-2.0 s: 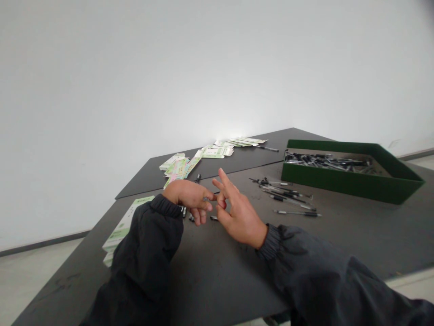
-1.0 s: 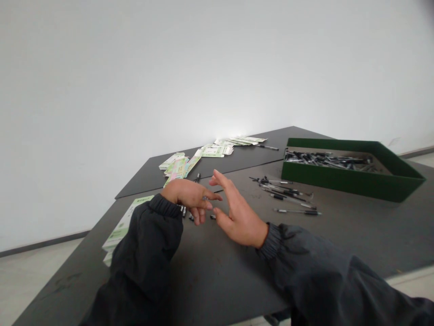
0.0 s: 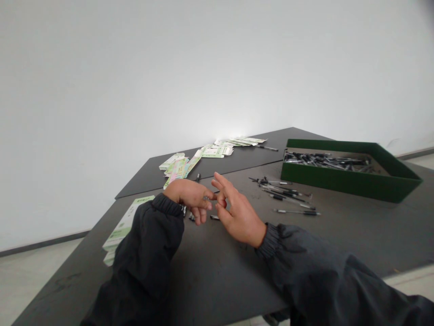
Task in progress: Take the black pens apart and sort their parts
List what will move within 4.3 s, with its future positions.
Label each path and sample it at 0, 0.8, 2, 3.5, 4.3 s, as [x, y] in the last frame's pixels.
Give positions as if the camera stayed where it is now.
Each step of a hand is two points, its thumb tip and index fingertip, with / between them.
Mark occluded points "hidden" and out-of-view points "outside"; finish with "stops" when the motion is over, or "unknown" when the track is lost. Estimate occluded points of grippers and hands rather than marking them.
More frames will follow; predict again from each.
right hand: [221, 208]/[215, 175] [223, 206]/[212, 189] [224, 208]/[215, 175] [223, 204]/[213, 188] [224, 205]/[214, 188]

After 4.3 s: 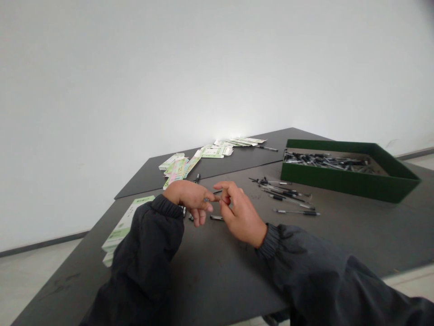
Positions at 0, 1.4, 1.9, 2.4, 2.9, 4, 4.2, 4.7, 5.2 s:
right hand: [224, 205]/[214, 188] [223, 209]/[211, 181] [223, 206]/[213, 192] [222, 207]/[210, 190] [221, 212]/[214, 177] [218, 211]/[220, 172] [223, 205]/[215, 183] [223, 212]/[218, 174] [223, 208]/[213, 181]

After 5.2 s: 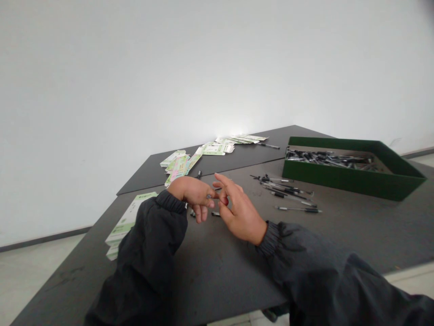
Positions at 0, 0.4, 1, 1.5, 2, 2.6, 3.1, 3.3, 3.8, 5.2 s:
right hand: [225, 205]/[215, 178] [220, 210]/[217, 172] [223, 208]/[213, 176] [221, 205]/[213, 180] [223, 205]/[213, 179] [223, 204]/[213, 187] [223, 206]/[213, 184] [225, 205]/[213, 186] [224, 208]/[218, 174] [225, 207]/[215, 185]

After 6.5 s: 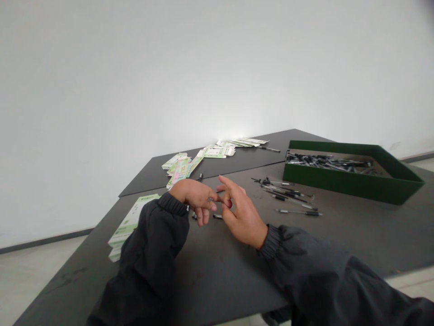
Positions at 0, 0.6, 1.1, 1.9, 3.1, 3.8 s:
small silver pen tip cone: [211, 199] [212, 198] [217, 193] [225, 183] [219, 190] [217, 193]
left hand: [220, 212]/[222, 212] [220, 211]/[226, 209] [208, 225]/[205, 223] [221, 208]/[227, 196] [223, 206]/[220, 194] [222, 206]/[222, 194]
right hand: [228, 208]/[219, 180] [226, 209]/[219, 179] [211, 203]/[213, 198] [228, 176]/[228, 181] [221, 187]/[220, 188] [223, 194]/[220, 186]

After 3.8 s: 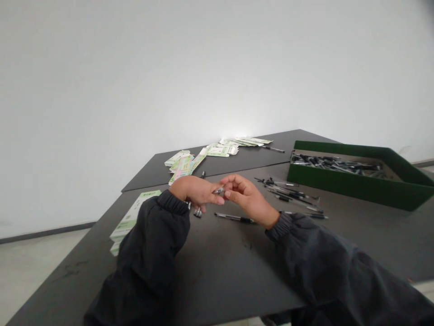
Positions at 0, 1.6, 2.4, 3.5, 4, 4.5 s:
small silver pen tip cone: [220, 191] [219, 194] [218, 195] [253, 178] [247, 182] [247, 189]
left hand: [224, 205]/[224, 193] [224, 210]/[232, 201] [224, 207]/[231, 200] [222, 212]/[234, 194] [225, 212]/[233, 198] [227, 214]/[235, 201]
right hand: [226, 192]/[223, 184] [235, 201]/[226, 183] [227, 201]/[224, 192] [257, 177]/[256, 178] [250, 185]/[249, 184] [248, 188]/[247, 189]

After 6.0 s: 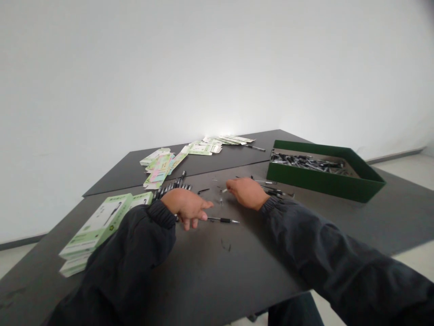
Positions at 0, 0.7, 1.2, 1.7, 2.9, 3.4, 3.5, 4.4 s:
small silver pen tip cone: [224, 190] [227, 193] [227, 185] [229, 175] [227, 188] [224, 185] [227, 193] [223, 187]
left hand: [207, 219]/[213, 206] [207, 221]/[210, 213] [207, 223]/[209, 219] [212, 223]/[214, 219] [212, 226]/[214, 223] [212, 226]/[215, 224] [210, 227]/[214, 225] [205, 218]/[211, 212]

